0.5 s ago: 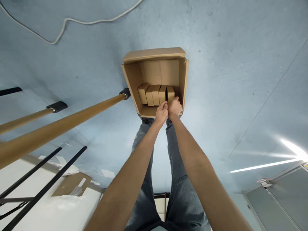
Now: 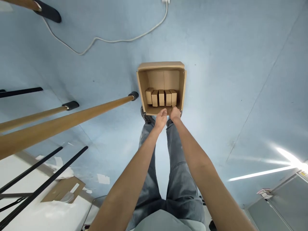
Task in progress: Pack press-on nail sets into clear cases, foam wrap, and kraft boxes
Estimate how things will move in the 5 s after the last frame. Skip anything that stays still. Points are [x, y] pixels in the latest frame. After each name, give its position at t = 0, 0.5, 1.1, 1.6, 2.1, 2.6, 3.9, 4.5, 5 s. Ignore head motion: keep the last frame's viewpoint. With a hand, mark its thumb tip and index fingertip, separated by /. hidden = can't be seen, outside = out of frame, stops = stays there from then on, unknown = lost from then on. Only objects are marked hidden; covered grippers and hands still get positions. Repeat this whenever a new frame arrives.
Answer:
right hand: [171, 110]/[170, 108] [172, 148]/[170, 146] unknown

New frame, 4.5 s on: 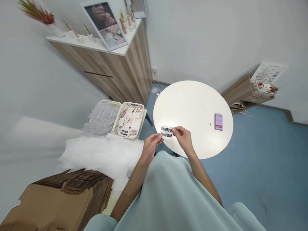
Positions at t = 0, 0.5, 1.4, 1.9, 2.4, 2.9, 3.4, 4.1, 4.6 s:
card of dark press-on nails: [167, 132] [188, 133] [183, 131] [184, 137] [179, 134] [184, 133] [184, 134] [185, 134] [185, 137]
left hand: [162, 134]/[162, 136] [183, 132]/[187, 135] [178, 133]/[173, 129] [181, 141]/[181, 135] [182, 141]/[174, 131] [178, 136]/[173, 129] [178, 135]/[176, 136] [178, 130]/[176, 129] [182, 132]/[184, 128]
right hand: [172, 128]/[171, 130] [193, 127]/[189, 131] [188, 129]/[186, 132] [190, 132]/[186, 134] [187, 133]/[185, 135] [189, 133]/[187, 136] [190, 133]/[188, 136] [191, 135]/[189, 135] [189, 139]/[190, 140]

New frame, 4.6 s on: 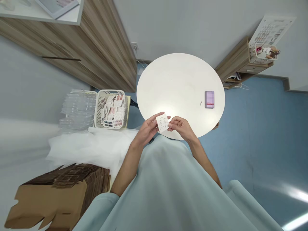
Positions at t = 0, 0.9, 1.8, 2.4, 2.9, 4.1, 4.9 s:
card of dark press-on nails: [163, 123] [167, 120] [170, 121] [155, 123] stops
left hand: [158, 118]/[164, 113] [162, 124]/[160, 118] [168, 123]/[163, 121] [148, 126]/[146, 123] [126, 123]/[128, 120] [86, 119]/[68, 115] [129, 131]/[119, 110]
right hand: [168, 124]/[171, 124] [171, 123]/[172, 125] [171, 126]/[168, 113] [156, 126]/[153, 117] [146, 123]/[146, 113] [106, 125]/[105, 113] [135, 131]/[129, 114]

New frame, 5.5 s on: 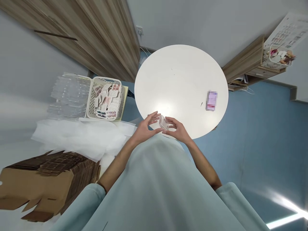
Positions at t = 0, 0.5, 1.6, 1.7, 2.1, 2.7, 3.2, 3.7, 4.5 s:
card of dark press-on nails: [150, 118] [150, 118] [150, 118] [150, 118] [150, 118] [151, 117] [157, 118] [157, 120] [158, 126]
clear hinged plastic case: [163, 123] [165, 125] [157, 119] [157, 120] [151, 123] [128, 125] [137, 122] [155, 118] [158, 121]
left hand: [164, 129]/[160, 111] [166, 129]/[166, 118] [149, 127]/[152, 116] [149, 126]/[151, 116] [147, 125]/[148, 115] [124, 129]/[124, 121] [133, 126]/[134, 117] [151, 122]/[152, 112] [154, 123]/[156, 113]
right hand: [161, 132]/[163, 117] [163, 134]/[164, 121] [163, 116]/[163, 120] [163, 116]/[164, 120] [155, 115]/[158, 120] [151, 120]/[154, 114] [159, 117]/[160, 115] [161, 120]/[164, 117] [161, 123]/[162, 121]

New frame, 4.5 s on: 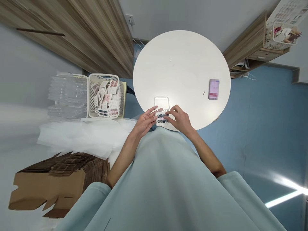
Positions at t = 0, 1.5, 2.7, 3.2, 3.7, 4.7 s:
card of dark press-on nails: [162, 118] [162, 117] [151, 113] stops
clear hinged plastic case: [162, 114] [162, 117] [150, 112] stops
left hand: [159, 116]/[158, 106] [156, 115]/[159, 109] [148, 116]/[145, 113] [150, 115]/[149, 113] [141, 120]/[141, 118] [105, 136]/[109, 134]
right hand: [165, 115]/[165, 113] [168, 122]/[171, 120] [154, 116]/[156, 121] [156, 114]/[157, 119] [153, 115]/[156, 119] [116, 128]/[118, 129]

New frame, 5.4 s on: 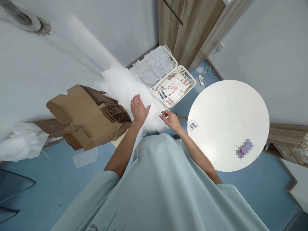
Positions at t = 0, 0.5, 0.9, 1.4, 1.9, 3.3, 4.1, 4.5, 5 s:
card of dark press-on nails: [193, 125] [193, 125] [193, 125] [193, 125] [193, 125] [193, 125] [195, 126] [194, 127] [205, 141]
clear hinged plastic case: [193, 125] [193, 125] [193, 125] [193, 125] [193, 125] [193, 125] [195, 126] [194, 127] [205, 141]
white foam wrap sheet: [151, 114] [163, 114] [206, 124] [227, 139] [214, 137] [227, 145] [223, 145] stops
left hand: [149, 105]/[142, 96] [157, 113]/[162, 111] [194, 133]/[203, 131] [210, 136]/[217, 132] [203, 133]/[204, 134] [223, 141]/[216, 130] [198, 131]/[199, 124] [193, 132]/[197, 124] [201, 143]/[208, 139]
right hand: [160, 115]/[160, 113] [171, 115]/[173, 109] [212, 130]/[206, 128] [236, 148]/[230, 143] [217, 148]/[222, 143] [237, 151]/[229, 147] [221, 143]/[219, 149] [221, 145]/[222, 145] [214, 152]/[215, 152]

